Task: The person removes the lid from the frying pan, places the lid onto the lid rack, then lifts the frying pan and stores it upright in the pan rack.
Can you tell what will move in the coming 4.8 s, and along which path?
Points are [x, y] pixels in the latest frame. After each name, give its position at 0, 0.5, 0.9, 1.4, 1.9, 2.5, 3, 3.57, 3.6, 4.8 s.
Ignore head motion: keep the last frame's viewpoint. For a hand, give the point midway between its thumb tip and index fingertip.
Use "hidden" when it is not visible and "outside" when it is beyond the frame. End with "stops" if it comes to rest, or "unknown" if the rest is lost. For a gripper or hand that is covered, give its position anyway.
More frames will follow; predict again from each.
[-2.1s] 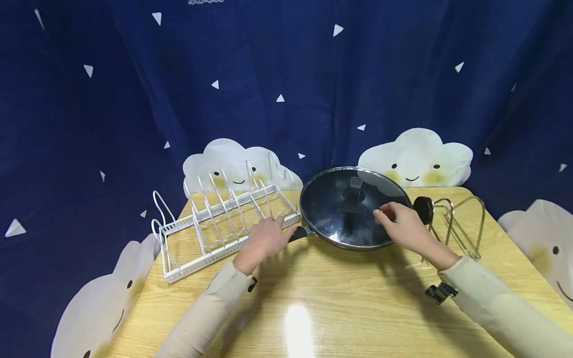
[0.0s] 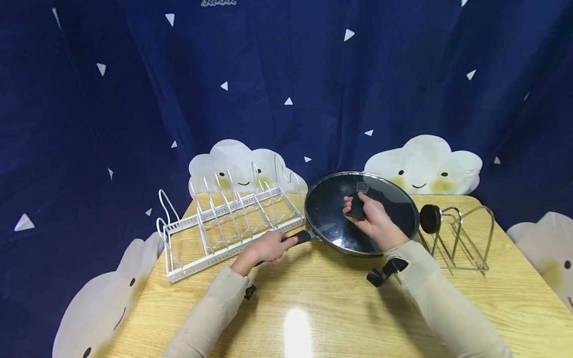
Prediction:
glass pan lid: [362, 211] [362, 212] [363, 212] [364, 206] [368, 201] [393, 192] [434, 188] [487, 191] [489, 191] [543, 199]
left hand: [295, 247] [294, 247] [294, 247] [294, 247] [295, 239] [315, 220] [343, 218] [386, 215] [389, 214] [436, 213]
right hand: [359, 191] [359, 195] [360, 198] [363, 195] [369, 193] [389, 193] [424, 197] [468, 204] [470, 204] [523, 211]

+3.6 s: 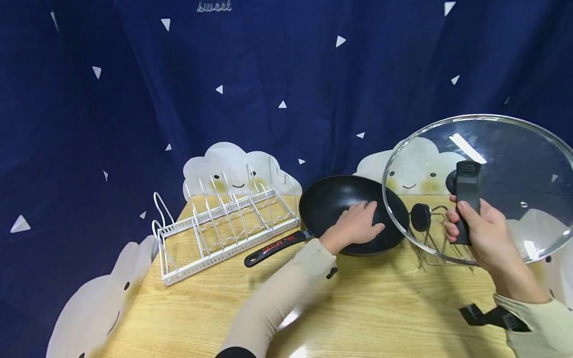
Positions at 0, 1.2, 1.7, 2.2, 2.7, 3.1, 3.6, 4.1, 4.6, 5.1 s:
glass pan lid: [475, 188] [523, 195] [525, 198] [526, 199] [513, 198] [500, 202] [492, 206] [489, 211] [487, 212] [482, 209]
left hand: [381, 213] [426, 211] [434, 211] [433, 215] [432, 220] stops
right hand: [457, 201] [506, 207] [508, 209] [505, 213] [489, 220] [475, 221] [466, 223] [459, 227] [454, 227] [448, 222]

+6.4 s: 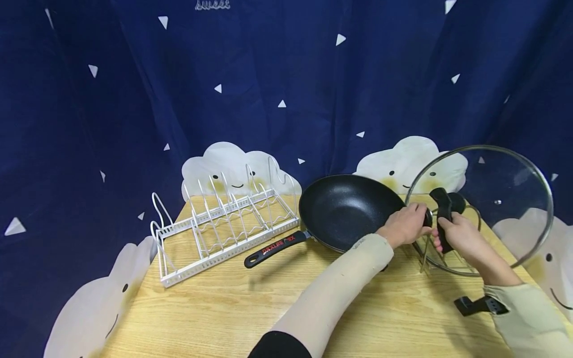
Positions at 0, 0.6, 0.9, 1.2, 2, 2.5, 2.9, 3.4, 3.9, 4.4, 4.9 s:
left hand: [432, 219] [432, 218] [432, 218] [433, 219] [403, 215] [356, 224] [320, 228] [291, 238] [278, 241] [274, 247] [276, 252]
right hand: [440, 217] [437, 218] [434, 220] [440, 221] [443, 212] [405, 222] [368, 243] [333, 256] [312, 250] [298, 238] [294, 232]

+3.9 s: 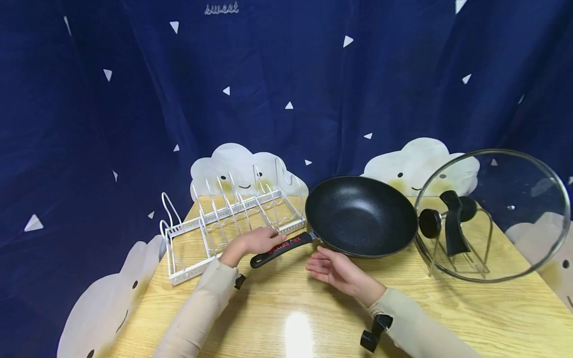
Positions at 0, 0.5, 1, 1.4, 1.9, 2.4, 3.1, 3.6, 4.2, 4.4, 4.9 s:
left hand: [284, 242] [280, 248] [282, 252] [288, 260] [304, 272] [321, 278] [341, 281] [360, 285] [381, 286] stops
right hand: [317, 252] [304, 240] [300, 234] [302, 237] [310, 243] [321, 247] [333, 248] [343, 251] [355, 253] stops

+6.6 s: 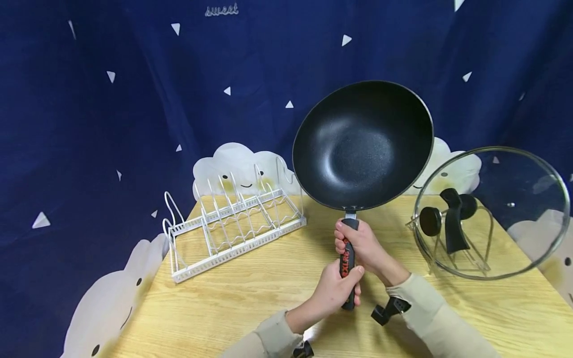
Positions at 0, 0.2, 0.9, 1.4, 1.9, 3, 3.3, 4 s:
black frying pan: [362, 147] [357, 142] [341, 124] [327, 126] [296, 132] [281, 152] [275, 159] [274, 174]
left hand: [365, 272] [363, 273] [349, 270] [350, 273] [343, 264] [334, 264] [330, 265] [325, 267]
right hand: [340, 228] [336, 227] [322, 223] [319, 226] [306, 231] [297, 236] [292, 238] [289, 241]

